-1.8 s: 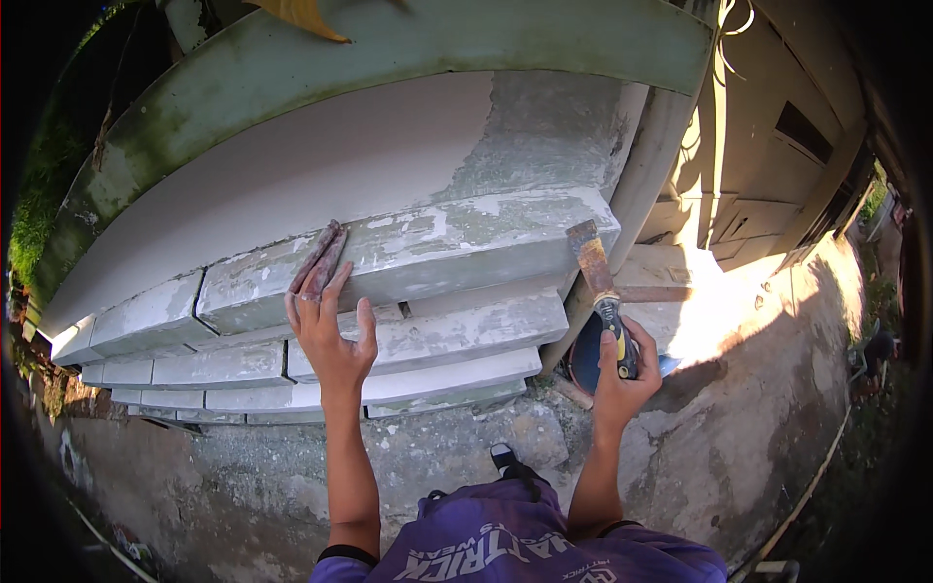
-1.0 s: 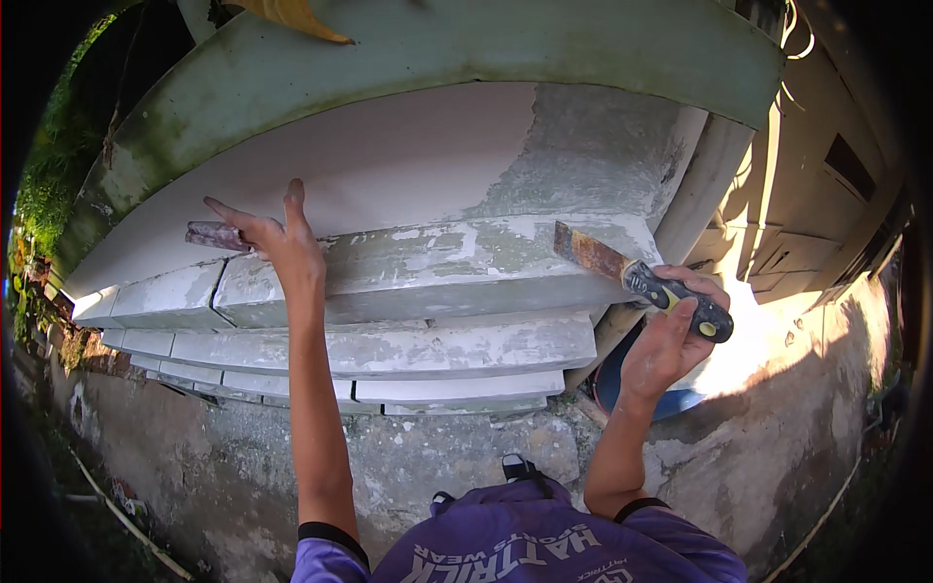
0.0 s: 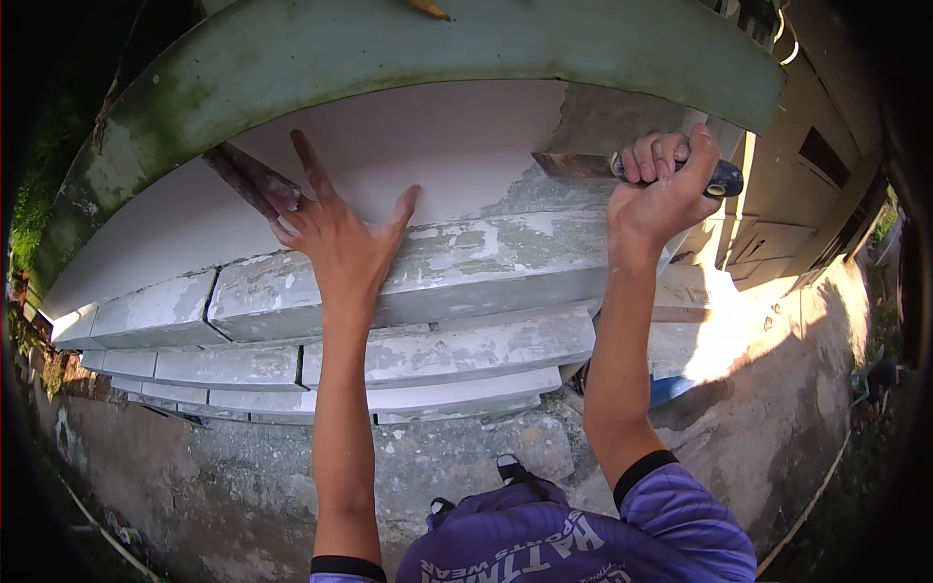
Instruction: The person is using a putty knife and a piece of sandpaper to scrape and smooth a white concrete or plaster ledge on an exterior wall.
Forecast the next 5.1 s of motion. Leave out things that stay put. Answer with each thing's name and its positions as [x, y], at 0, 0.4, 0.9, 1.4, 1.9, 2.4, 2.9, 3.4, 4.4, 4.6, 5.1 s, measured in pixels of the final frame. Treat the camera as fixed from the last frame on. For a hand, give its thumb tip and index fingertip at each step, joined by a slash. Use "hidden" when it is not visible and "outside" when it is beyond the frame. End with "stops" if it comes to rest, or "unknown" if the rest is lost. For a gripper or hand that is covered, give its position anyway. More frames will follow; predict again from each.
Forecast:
putty knife with black and yellow handle: [627, 168] [606, 219] [576, 298] [555, 279] [719, 271] [659, 177] [615, 154] [596, 152] [595, 172] [595, 162] [594, 176]
folded dark sandpaper: [251, 179] [267, 169] [274, 166] [267, 168] stops
left hand: [415, 191]/[298, 135] [421, 194]/[317, 128] [426, 195]/[324, 128] [416, 189]/[317, 128] [414, 191]/[310, 133] [413, 195]/[307, 138] stops
right hand: [699, 130]/[681, 159] [651, 221]/[643, 216] [576, 328]/[595, 309] [584, 344]/[559, 310] [714, 308]/[726, 286] [659, 214]/[684, 198] [610, 186]/[623, 147] [587, 185]/[606, 147] [586, 205]/[603, 165] [587, 197]/[605, 158] [587, 212]/[605, 173]

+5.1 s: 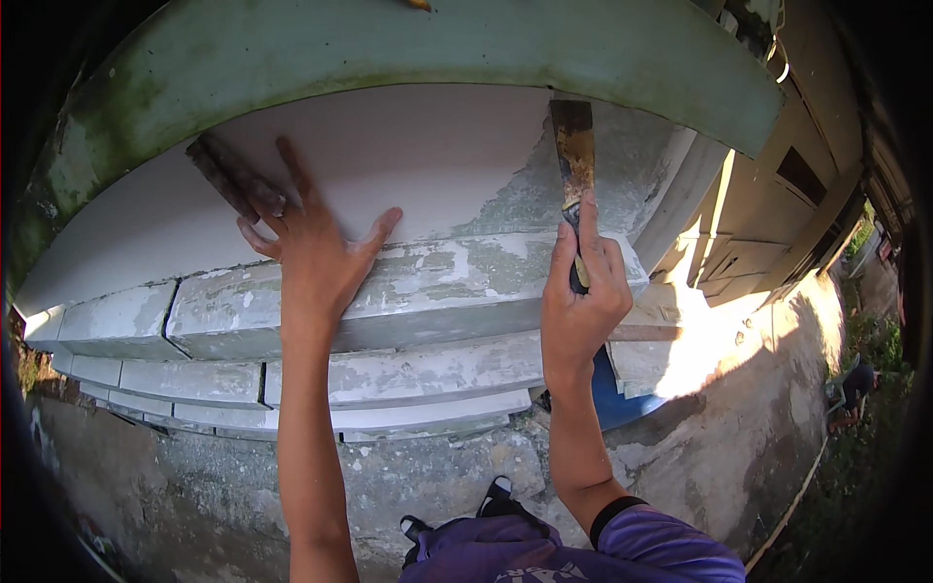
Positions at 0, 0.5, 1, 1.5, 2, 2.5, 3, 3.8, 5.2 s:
putty knife with black and yellow handle: [577, 197] [578, 203] [579, 214] [574, 208] [575, 204] [573, 216] [575, 203] [579, 202] [577, 195]
right hand: [567, 235]/[589, 194] [570, 235]/[588, 198] [564, 249]/[586, 210] [565, 244]/[588, 207] [558, 244]/[583, 206] [560, 251]/[582, 213] [565, 241]/[587, 203] stops

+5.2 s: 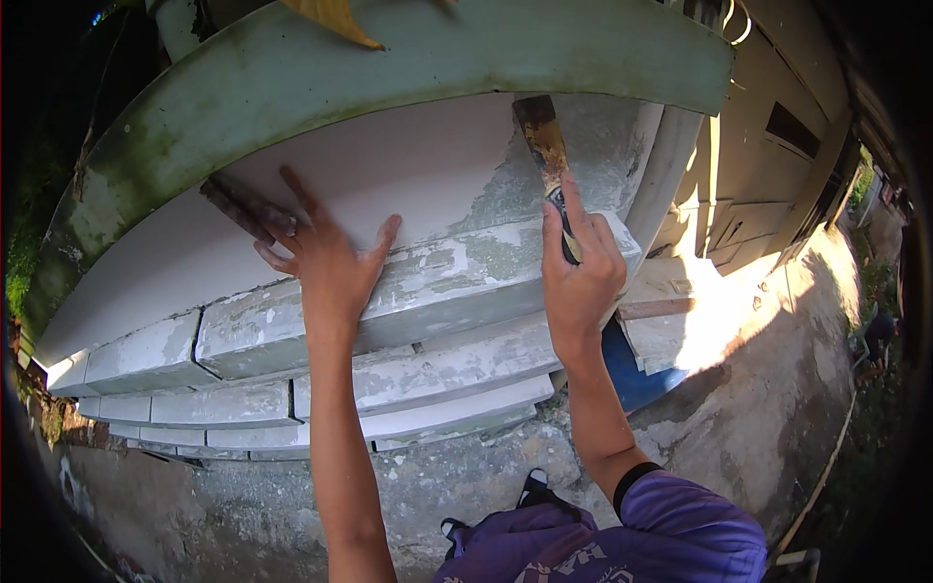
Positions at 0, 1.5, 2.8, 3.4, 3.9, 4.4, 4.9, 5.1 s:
putty knife with black and yellow handle: [554, 178] [554, 190] [549, 204] [559, 313] [589, 311] [616, 182] [637, 175] [590, 156]
right hand: [550, 221]/[564, 183] [550, 221]/[566, 183] [547, 236]/[563, 198] [560, 341]/[577, 302] [591, 349]/[606, 323] [634, 208]/[648, 181] [649, 197]/[661, 173] [611, 179]/[624, 158]

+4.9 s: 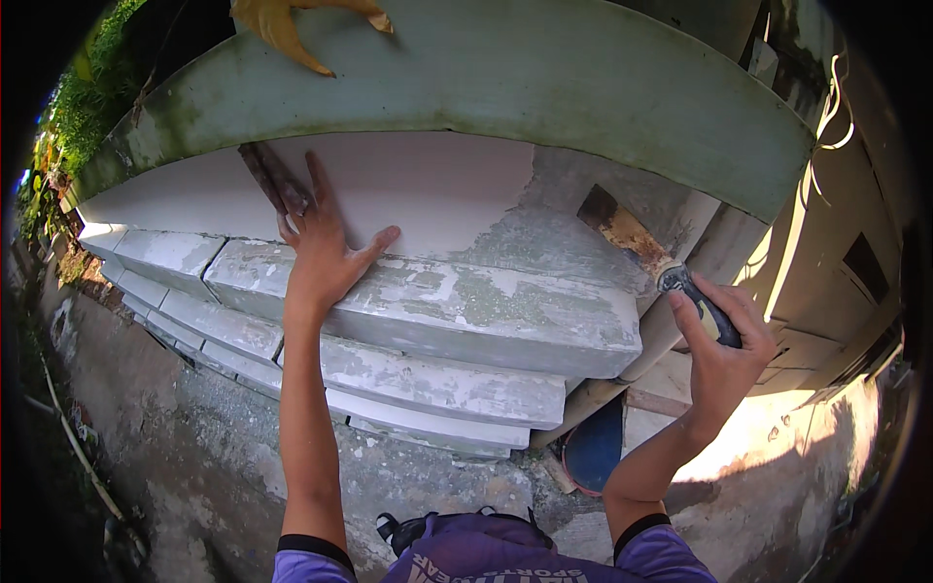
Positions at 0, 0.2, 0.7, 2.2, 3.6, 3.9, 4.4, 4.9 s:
putty knife with black and yellow handle: [665, 268] [618, 230] [601, 309] [621, 239] [646, 306] [585, 274] [585, 275] [635, 301]
right hand: [669, 296]/[692, 274] [632, 263]/[656, 245] [623, 331]/[639, 311] [637, 273]/[658, 254] [643, 330]/[668, 316] [592, 308]/[619, 298] [595, 310]/[621, 298] [629, 326]/[653, 320]

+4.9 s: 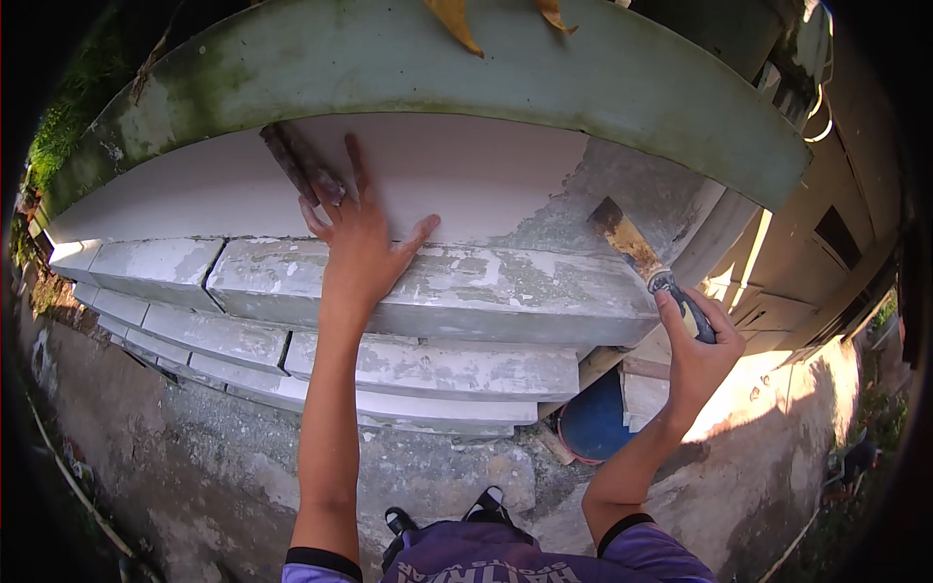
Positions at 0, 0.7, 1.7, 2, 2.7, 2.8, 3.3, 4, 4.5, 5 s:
putty knife with black and yellow handle: [656, 274] [615, 257] [612, 261] [646, 289] [608, 257] [602, 272] [632, 233] [630, 237] [647, 222] [658, 203]
right hand: [654, 296]/[671, 289] [624, 280]/[643, 275] [618, 283]/[641, 277] [637, 309]/[660, 303] [631, 293]/[654, 287] [606, 289]/[629, 282] [648, 261]/[670, 259] [633, 267]/[656, 266] [653, 247]/[677, 247] [676, 238]/[698, 239]

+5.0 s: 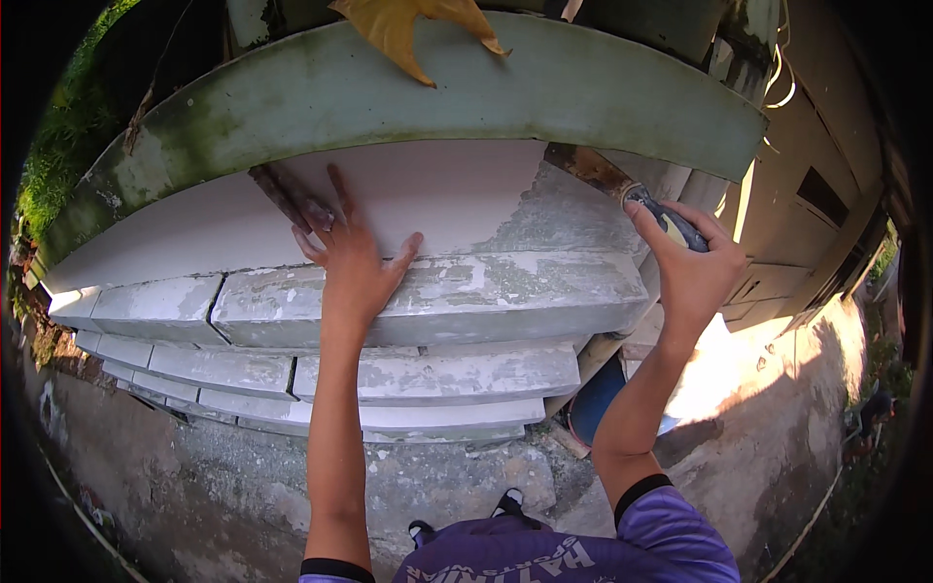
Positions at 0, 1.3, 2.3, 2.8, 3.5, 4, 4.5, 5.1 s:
putty knife with black and yellow handle: [630, 192] [607, 226] [652, 250] [641, 267] [596, 305] [589, 299] [658, 264] [577, 294]
right hand: [651, 222]/[673, 221] [622, 249]/[646, 244] [661, 267]/[678, 259] [649, 282]/[667, 276] [606, 324]/[626, 318] [621, 294]/[646, 288] [704, 272]/[716, 289] [598, 311]/[608, 303]

